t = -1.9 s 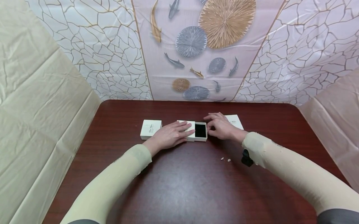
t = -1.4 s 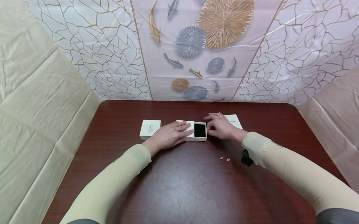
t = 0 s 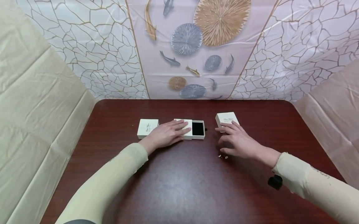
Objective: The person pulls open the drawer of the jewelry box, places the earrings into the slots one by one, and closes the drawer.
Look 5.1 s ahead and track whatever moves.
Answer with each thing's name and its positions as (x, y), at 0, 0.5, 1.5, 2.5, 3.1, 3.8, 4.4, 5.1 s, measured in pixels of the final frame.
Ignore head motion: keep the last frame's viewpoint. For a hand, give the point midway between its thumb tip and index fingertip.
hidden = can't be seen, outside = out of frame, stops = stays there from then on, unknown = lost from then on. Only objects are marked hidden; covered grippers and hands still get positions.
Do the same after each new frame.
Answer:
small stud earring: (219, 156) (219, 156) (218, 156) (213, 145) (204, 133) (199, 127) stops
right hand: (223, 147) (223, 152) (223, 155) (217, 144) (208, 132) (204, 126) stops

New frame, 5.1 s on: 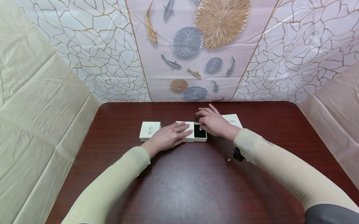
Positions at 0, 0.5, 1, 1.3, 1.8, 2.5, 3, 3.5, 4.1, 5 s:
small stud earring: (229, 160) (229, 160) (229, 160) (229, 160) (229, 160) (229, 160) (229, 160) (229, 160) (227, 159) (220, 150)
right hand: (205, 128) (205, 127) (205, 126) (208, 127) (216, 134) (226, 146) (229, 153) (231, 158) (231, 159) (224, 149)

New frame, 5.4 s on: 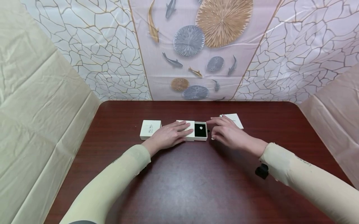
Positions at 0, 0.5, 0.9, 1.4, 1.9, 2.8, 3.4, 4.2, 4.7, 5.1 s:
small stud earring: (213, 139) (205, 133) (203, 134) stops
right hand: (217, 137) (209, 132) (207, 132) (206, 133) (206, 133) (207, 132) (207, 130) (213, 131) stops

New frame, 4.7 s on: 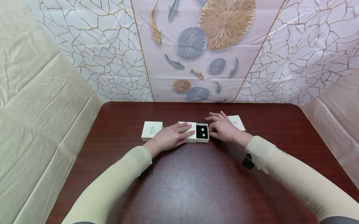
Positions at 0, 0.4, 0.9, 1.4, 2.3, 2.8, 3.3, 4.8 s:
right hand: (214, 133) (213, 134) (211, 133) (208, 133) (204, 133) (202, 133) (202, 133) (230, 122)

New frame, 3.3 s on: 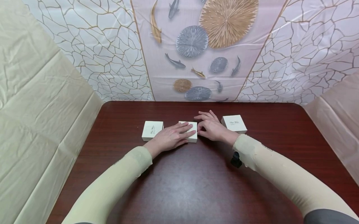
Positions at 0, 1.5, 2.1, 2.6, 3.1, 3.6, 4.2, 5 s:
white jewelry box with sliding drawer: (234, 124) (234, 126) (233, 126) (232, 125) (231, 125) (228, 128) (226, 131) (226, 132)
left hand: (196, 137) (196, 136) (193, 141) (194, 148) (195, 154) (196, 156) (198, 157) (201, 159)
right hand: (203, 133) (232, 122) (231, 124) (229, 124) (229, 124) (225, 128) (225, 132) (228, 136)

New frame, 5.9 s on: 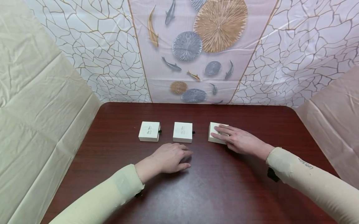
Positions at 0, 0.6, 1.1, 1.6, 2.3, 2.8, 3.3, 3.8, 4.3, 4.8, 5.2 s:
left hand: (194, 159) (194, 160) (192, 160) (193, 160) (196, 159) (211, 147) (221, 142) (224, 140) stops
right hand: (222, 138) (218, 132) (213, 134) (213, 136) (214, 133) (229, 129) (234, 133) (231, 134) stops

